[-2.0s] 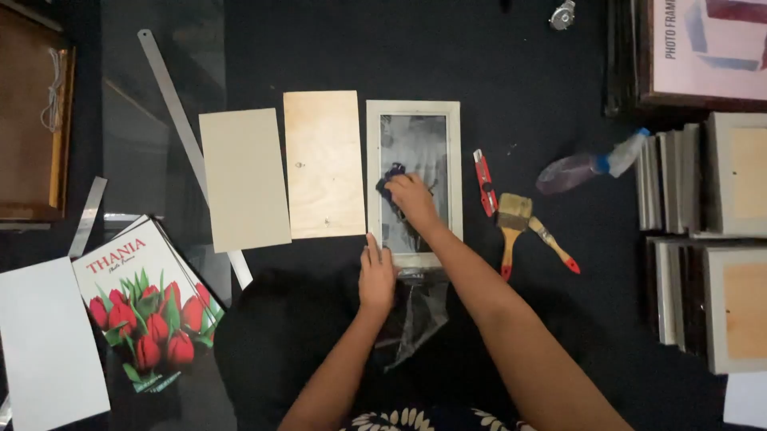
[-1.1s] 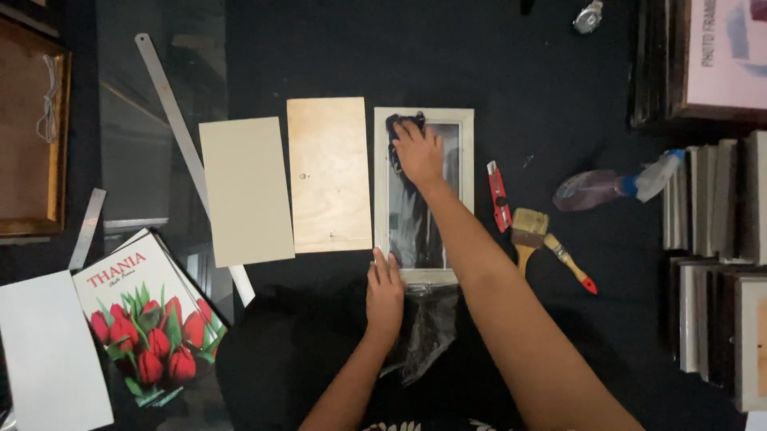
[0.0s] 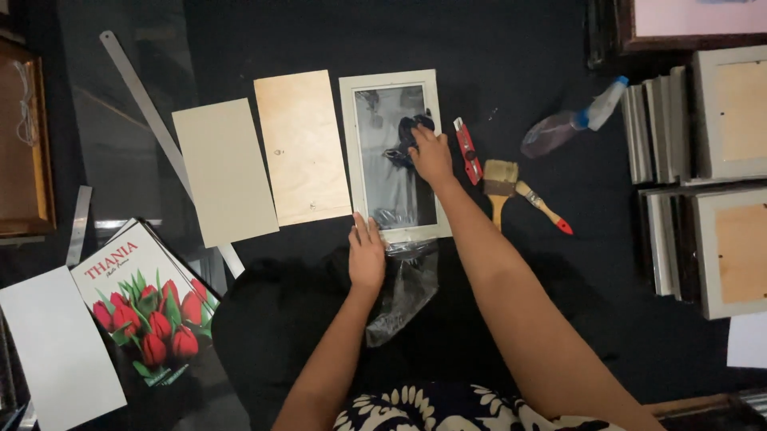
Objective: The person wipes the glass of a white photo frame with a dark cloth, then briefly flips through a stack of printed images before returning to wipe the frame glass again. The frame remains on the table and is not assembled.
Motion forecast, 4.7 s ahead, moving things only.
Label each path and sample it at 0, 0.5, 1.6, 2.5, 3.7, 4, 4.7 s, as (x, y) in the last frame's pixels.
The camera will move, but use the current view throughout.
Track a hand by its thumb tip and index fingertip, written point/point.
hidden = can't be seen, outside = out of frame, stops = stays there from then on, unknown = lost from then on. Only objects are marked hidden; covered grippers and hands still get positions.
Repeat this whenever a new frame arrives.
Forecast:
dark cloth: (409, 138) (410, 125) (408, 191) (415, 192) (422, 185) (422, 186) (401, 179)
right hand: (410, 147)/(412, 129) (417, 121)/(415, 110) (415, 203)/(413, 190) (423, 208)/(421, 193) (433, 197)/(426, 184) (430, 196)/(425, 187) (410, 173)/(405, 168)

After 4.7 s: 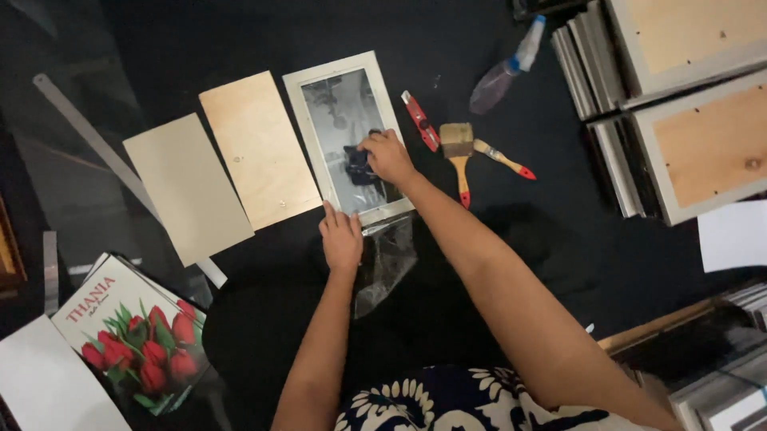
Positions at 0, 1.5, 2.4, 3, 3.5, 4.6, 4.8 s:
dark cloth: (362, 162) (309, 88) (310, 112) (343, 195) (329, 137) (327, 124) (334, 143)
left hand: (355, 215)/(343, 218) (342, 214)/(338, 203) (338, 213)/(331, 200) (344, 218)/(324, 198) (351, 241)/(325, 200) (359, 226)/(345, 213) (361, 221)/(348, 209)
right hand: (369, 153)/(363, 150) (314, 83)/(309, 81) (313, 107)/(312, 103) (343, 196)/(340, 192) (331, 135)/(330, 129) (331, 119)/(325, 106) (336, 150)/(330, 138)

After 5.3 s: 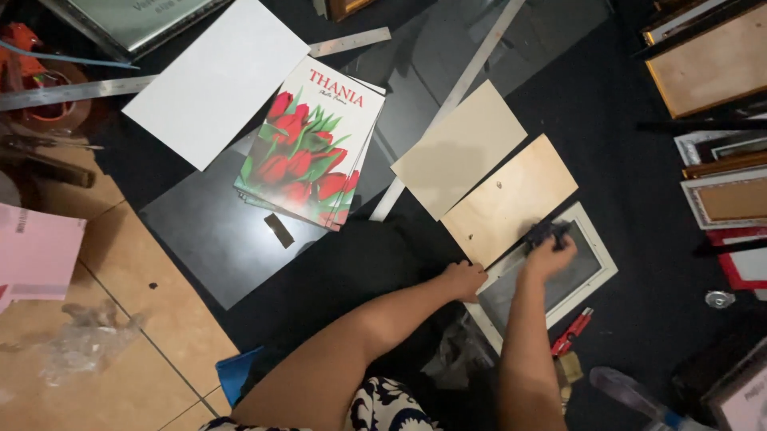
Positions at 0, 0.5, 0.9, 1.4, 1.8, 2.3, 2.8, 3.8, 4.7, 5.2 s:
dark cloth: (545, 235) (450, 195) (360, 165) (346, 191) (345, 196) (349, 195) (350, 196) (347, 190) (345, 193) (350, 185)
photo print with white back: (217, 80) (217, 80) (217, 80) (217, 80) (217, 80) (217, 80) (217, 80) (228, 75) (343, 111) (395, 111)
stack of tulip prints: (310, 144) (310, 144) (314, 140) (323, 142) (324, 141) (325, 142) (324, 143) (310, 142) (287, 130) (305, 127)
tulip print with grey back: (309, 141) (309, 141) (315, 134) (327, 138) (329, 138) (329, 139) (331, 139) (339, 131) (305, 116) (340, 105)
left hand: (478, 300)/(484, 278) (406, 157)/(409, 155) (334, 160)/(323, 154) (303, 148)/(259, 119) (310, 158)/(271, 134) (288, 146)/(270, 144) (272, 136)/(258, 146) (208, 138)/(198, 149) (308, 185)/(285, 190) (328, 123)/(288, 81)
right hand: (552, 236)/(566, 236) (457, 200)/(458, 187) (376, 156)/(373, 136) (349, 161)/(367, 173) (347, 174)/(373, 176) (355, 172)/(364, 178) (360, 174)/(367, 175) (360, 166)/(370, 169) (357, 145)/(380, 138) (376, 144)/(403, 124)

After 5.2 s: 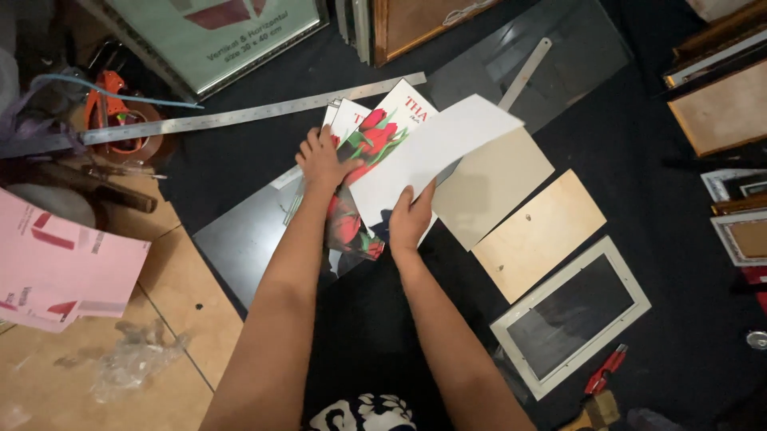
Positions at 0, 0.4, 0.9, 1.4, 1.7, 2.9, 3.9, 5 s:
photo print with white back: (429, 158) (390, 123) (353, 187) (451, 186) (315, 241) (269, 187) (218, 181) (218, 181)
stack of tulip prints: (348, 174) (355, 169) (362, 153) stops
tulip print with grey back: (374, 150) (358, 156) (370, 134) (403, 178) (374, 172) (375, 156) (370, 175) (360, 185)
left hand: (361, 165)/(326, 127) (321, 166)/(301, 143) (323, 171)/(309, 157) (410, 227)/(418, 213) (398, 208)/(391, 200) (217, 208)/(210, 202) (328, 160)/(317, 151) (342, 149)/(314, 132)
right hand: (410, 188)/(435, 170) (359, 185)/(374, 168) (405, 186)/(417, 189) (387, 193)/(386, 199) (414, 170)/(394, 181) (401, 185)/(403, 189) (399, 187)/(403, 185) (388, 194)/(406, 192)

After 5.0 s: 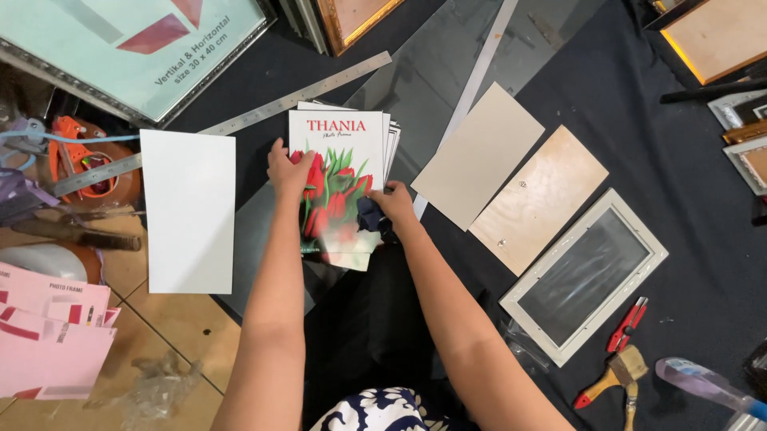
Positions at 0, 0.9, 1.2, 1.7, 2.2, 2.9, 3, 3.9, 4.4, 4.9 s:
dark cloth: (373, 217) (420, 167) (399, 195) (373, 216) (381, 216) (401, 196) (412, 170) (406, 178) (432, 176) (480, 235)
stack of tulip prints: (344, 186) (371, 152) (371, 157) (357, 176) (361, 173) (358, 147) (364, 107) (375, 86) (317, 147) (321, 161)
tulip print with grey back: (336, 188) (392, 129) (370, 152) (355, 173) (360, 171) (357, 144) (363, 105) (379, 85) (319, 146) (323, 163)
left hand: (311, 154)/(280, 141) (343, 141)/(318, 127) (303, 117)/(299, 126) (347, 120)/(329, 115) (360, 119)/(329, 97) (344, 100)/(339, 77) (334, 68)/(329, 40) (345, 107)/(319, 85) (311, 184)/(292, 185) (444, 167)/(436, 149)
right hand: (367, 192)/(387, 185) (434, 125)/(437, 125) (406, 157)/(406, 157) (378, 185)/(389, 195) (384, 184)/(395, 194) (384, 161)/(421, 140) (407, 134)/(412, 126) (401, 139)/(418, 124) (386, 165)/(397, 140) (483, 204)/(484, 204)

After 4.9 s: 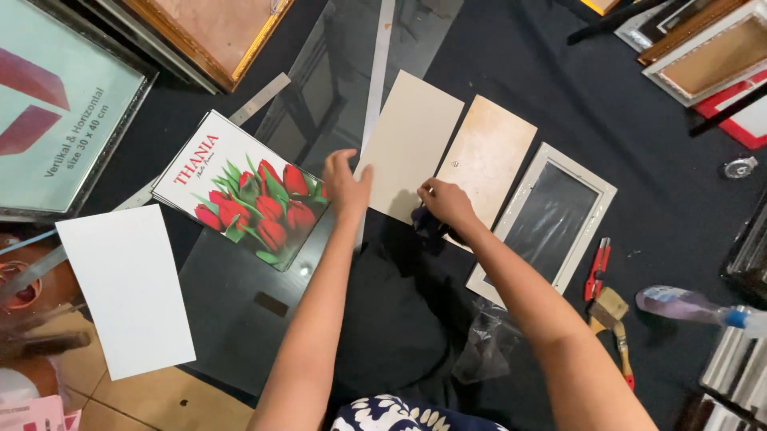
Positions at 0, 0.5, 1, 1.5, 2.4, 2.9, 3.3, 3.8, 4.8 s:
dark cloth: (427, 223) (424, 253) (428, 260) (538, 243) (545, 186) (538, 217) (541, 184) (538, 194) (568, 182)
beige cardboard sheet: (407, 146) (403, 143) (264, 169) (273, 174) stops
left hand: (369, 168)/(354, 153) (374, 173)/(360, 164) (282, 208)/(261, 212) (443, 199)/(430, 184) (487, 287)/(499, 233) (486, 282)/(497, 233) (487, 283)/(496, 234) (486, 283)/(495, 233) (494, 267)/(496, 232)
right hand: (420, 192)/(423, 191) (419, 264)/(427, 244) (428, 261)/(433, 249) (560, 227)/(572, 228) (552, 186)/(556, 167) (541, 220)/(538, 207) (545, 187)/(544, 172) (543, 196)/(541, 180) (561, 194)/(572, 175)

